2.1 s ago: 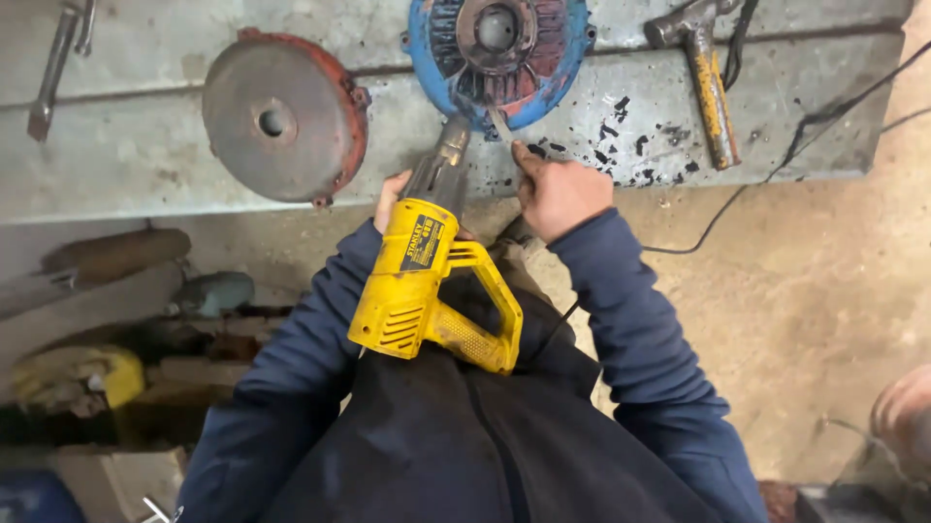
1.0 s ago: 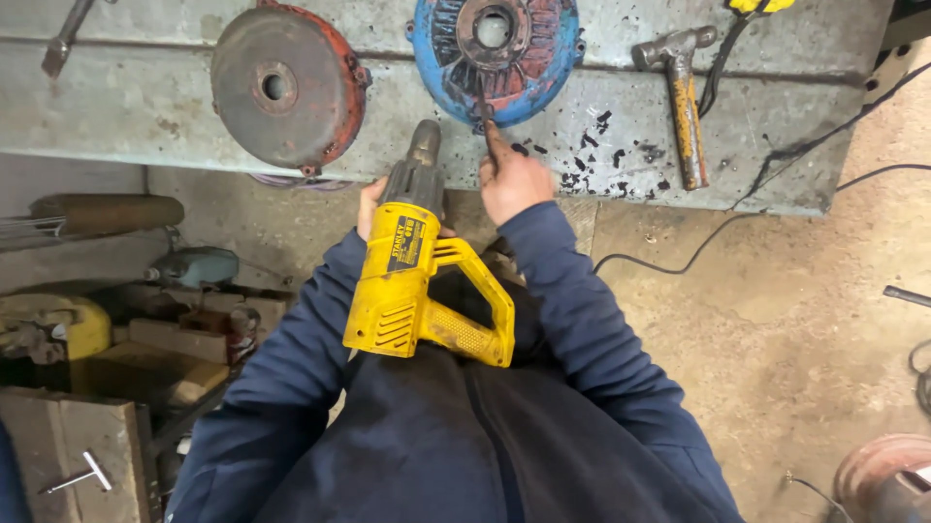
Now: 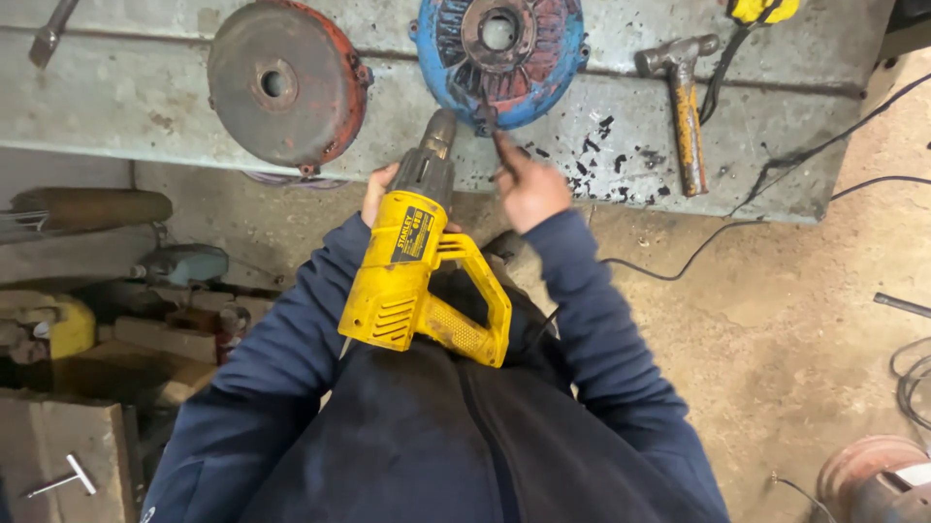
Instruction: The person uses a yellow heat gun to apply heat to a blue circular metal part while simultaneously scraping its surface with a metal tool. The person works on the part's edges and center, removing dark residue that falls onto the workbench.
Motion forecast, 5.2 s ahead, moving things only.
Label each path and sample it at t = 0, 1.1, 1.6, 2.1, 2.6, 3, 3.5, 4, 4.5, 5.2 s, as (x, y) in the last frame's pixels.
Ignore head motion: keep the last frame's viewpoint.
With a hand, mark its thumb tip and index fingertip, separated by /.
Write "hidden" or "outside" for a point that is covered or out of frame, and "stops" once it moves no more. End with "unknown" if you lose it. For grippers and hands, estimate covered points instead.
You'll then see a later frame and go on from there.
yellow heat gun: (404, 259) (398, 255) (411, 233) (348, 177) (346, 175) (344, 177) (341, 177) (337, 175) (357, 179) (363, 188)
metal scraping knife: (493, 125) (495, 121) (493, 106) (499, 120) (499, 124) (492, 122) (491, 123) (512, 132) (499, 141) (491, 99)
left hand: (394, 163)/(443, 184) (377, 159)/(429, 174) (416, 138)/(466, 164) (396, 85)/(419, 167) (398, 77)/(424, 163) (396, 79)/(422, 170) (398, 81)/(422, 164) (389, 81)/(418, 163) (415, 95)/(444, 162) (404, 101)/(439, 165)
right hand: (501, 171)/(502, 130) (492, 153)/(494, 114) (492, 163)/(503, 113) (490, 171)/(505, 132) (466, 177)/(498, 136) (465, 177)/(495, 133) (461, 175)/(493, 135) (473, 183)/(501, 142) (491, 162)/(503, 168) (494, 122)/(512, 112)

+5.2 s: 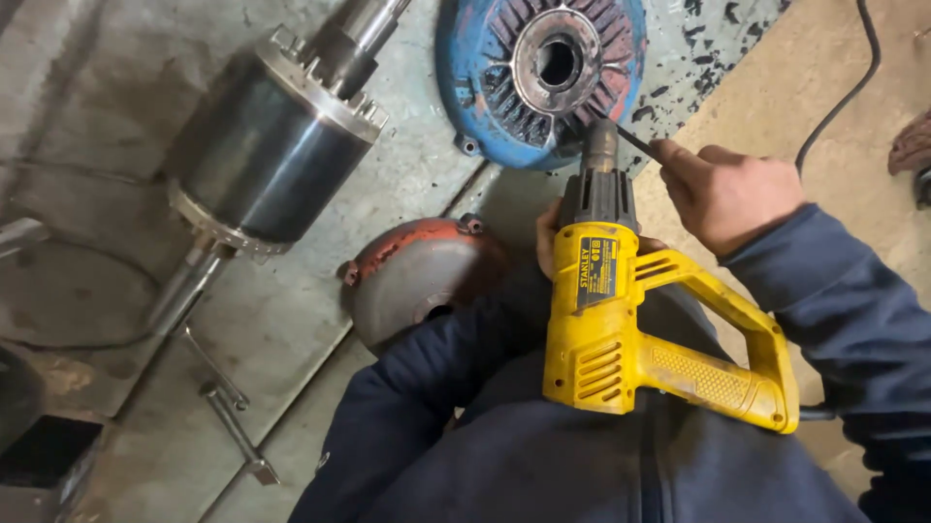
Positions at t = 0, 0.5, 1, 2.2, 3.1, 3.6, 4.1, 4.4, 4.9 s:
yellow heat gun: (596, 298) (589, 298) (588, 299) (583, 287) (583, 290) (571, 294) (583, 293) (606, 285) (603, 281)
metal scraping knife: (640, 145) (650, 136) (649, 122) (659, 129) (647, 109) (634, 130) (684, 115) (708, 139) (737, 69)
left hand: (545, 200)/(633, 226) (543, 197)/(636, 230) (546, 198)/(636, 231) (544, 191)/(631, 222) (534, 194)/(618, 204) (531, 194)/(617, 228) (495, 188)/(578, 219) (475, 177)/(554, 197) (520, 213)/(600, 200)
right hand: (670, 166)/(666, 134) (673, 163)/(672, 134) (674, 157)/(670, 129) (684, 164)/(682, 131) (681, 151)/(665, 120) (672, 154)/(665, 121) (713, 153)/(705, 113) (733, 167)/(724, 138) (748, 96)/(781, 72)

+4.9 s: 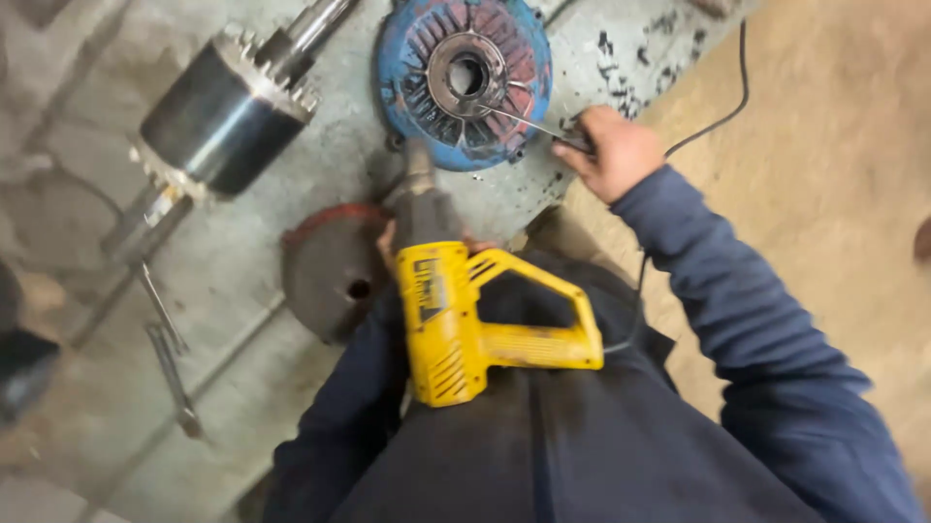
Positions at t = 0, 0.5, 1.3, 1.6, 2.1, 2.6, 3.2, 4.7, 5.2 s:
yellow heat gun: (441, 305) (519, 395) (480, 367) (524, 323) (627, 296) (642, 280) (615, 275) (601, 255) (605, 251)
metal scraping knife: (545, 131) (462, 177) (671, 105) (663, 273) (671, 250) (693, 218) (623, 154) (530, 102) (528, 114)
blue finned circular motor cover: (465, 78) (491, 94) stops
left hand: (369, 230)/(441, 229) (432, 369)/(482, 326) (416, 287)/(487, 266) (466, 254)/(511, 247) (559, 244)/(606, 238) (572, 235)/(632, 212) (548, 226)/(613, 215) (528, 220)/(582, 183) (533, 213)/(590, 185)
right hand: (556, 154)/(581, 138) (501, 203)/(463, 120) (656, 151)/(660, 130) (646, 292)/(640, 285) (669, 279)/(659, 271) (698, 258)/(674, 247) (658, 180)/(638, 150) (536, 107)/(557, 81) (535, 120)/(555, 102)

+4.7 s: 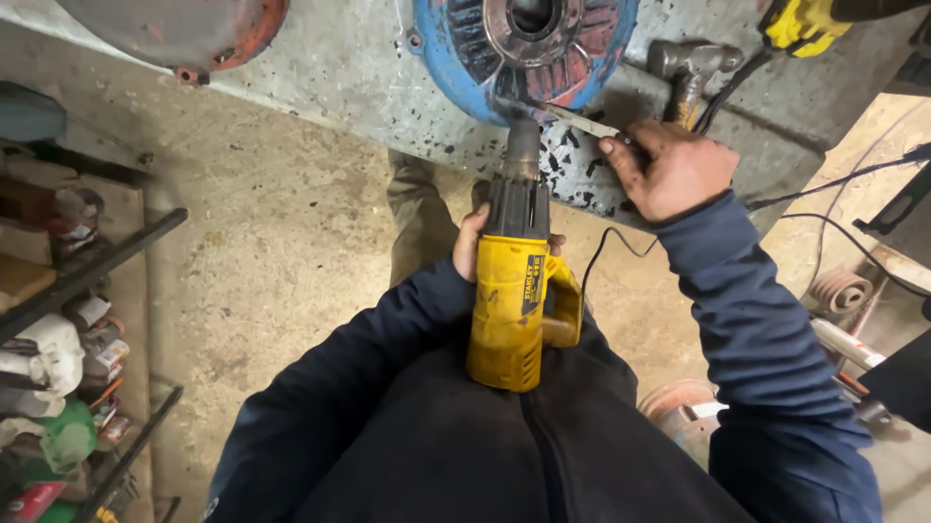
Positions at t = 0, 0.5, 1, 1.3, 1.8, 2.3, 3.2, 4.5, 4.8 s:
yellow heat gun: (512, 285) (512, 281) (512, 286) (510, 287) (501, 291) (504, 294) (496, 285) (486, 280) (483, 279)
metal scraping knife: (599, 131) (595, 143) (582, 163) (591, 184) (592, 179) (593, 171) (588, 168) (592, 153) (596, 150)
left hand: (478, 204)/(545, 216) (481, 199)/(545, 221) (484, 202)/(546, 226) (492, 202)/(544, 221) (492, 203)/(547, 232) (493, 190)/(554, 231) (480, 193)/(544, 229) (476, 184)/(533, 224) (472, 181)/(531, 221)
right hand: (603, 143)/(631, 141) (599, 156)/(621, 158) (591, 201)/(608, 168) (596, 216)/(611, 190) (597, 222)/(606, 191) (603, 215)/(609, 181) (593, 208)/(600, 174) (601, 188)/(602, 186) (606, 191)/(606, 184)

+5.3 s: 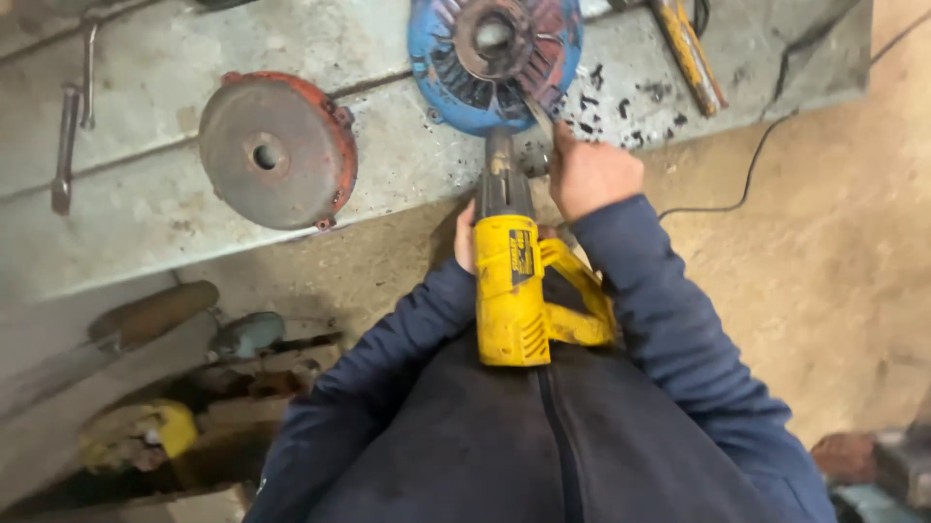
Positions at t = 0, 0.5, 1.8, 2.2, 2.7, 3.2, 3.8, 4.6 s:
yellow heat gun: (511, 270) (496, 276) (506, 269) (506, 268) (504, 267) (505, 267) (498, 275) (477, 293)
metal scraping knife: (544, 123) (598, 142) (632, 161) (613, 178) (622, 190) (617, 177) (608, 185) (647, 170)
left hand: (472, 201)/(540, 221) (496, 183)/(546, 215) (500, 167)/(547, 231) (497, 170)/(551, 231) (495, 167)/(546, 226) (499, 168)/(550, 231) (501, 178)/(548, 242) (466, 195)/(519, 243)
right hand: (553, 152)/(554, 130) (608, 169)/(613, 139) (636, 185)/(645, 161) (608, 195)/(620, 172) (617, 212)/(631, 192) (611, 193)/(624, 172) (605, 206)/(618, 189) (652, 192)/(660, 173)

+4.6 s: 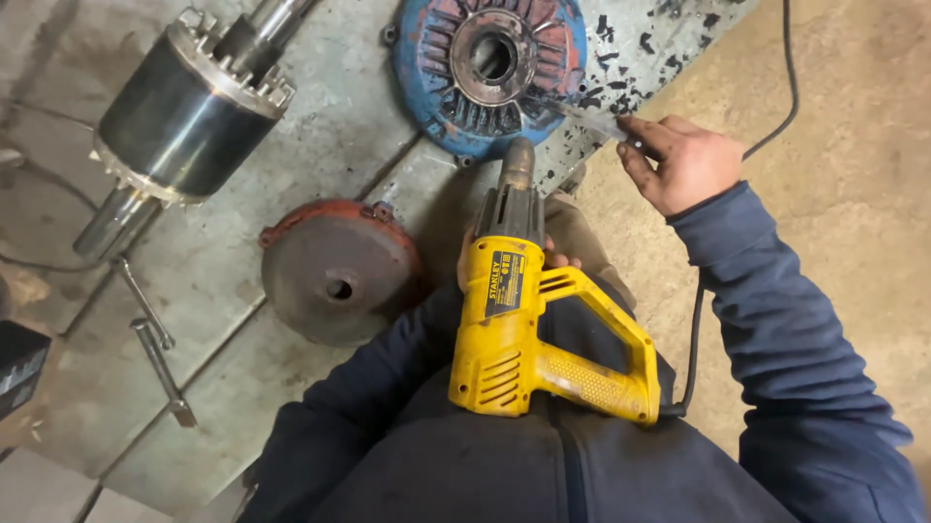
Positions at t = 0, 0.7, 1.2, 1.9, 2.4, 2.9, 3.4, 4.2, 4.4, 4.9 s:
yellow heat gun: (503, 302) (512, 315) (527, 319) (534, 311) (527, 289) (522, 288) (528, 291) (549, 282) (548, 279) (545, 273)
metal scraping knife: (605, 126) (588, 128) (594, 134) (589, 116) (625, 39) (548, 36) outside (588, 131) stops
blue finned circular motor cover: (490, 61) (490, 61) (490, 61) (490, 61) (490, 61) (497, 43) (477, 40) stops
left hand: (455, 217)/(523, 239) (462, 248)/(531, 253) (474, 255)/(547, 258) (475, 238)/(559, 245) (437, 237)/(507, 247) (440, 230)/(518, 234) (470, 216)/(550, 224) (488, 206)/(569, 223) (496, 204)/(576, 224) (494, 204)/(574, 217)
right hand: (621, 147)/(621, 123) (599, 148)/(597, 121) (612, 154)/(612, 128) (592, 140)/(594, 111) (653, 49)/(655, 28) (557, 64)/(563, 30) outside (621, 153)/(609, 122) (610, 164)/(595, 137) (613, 141)/(607, 129)

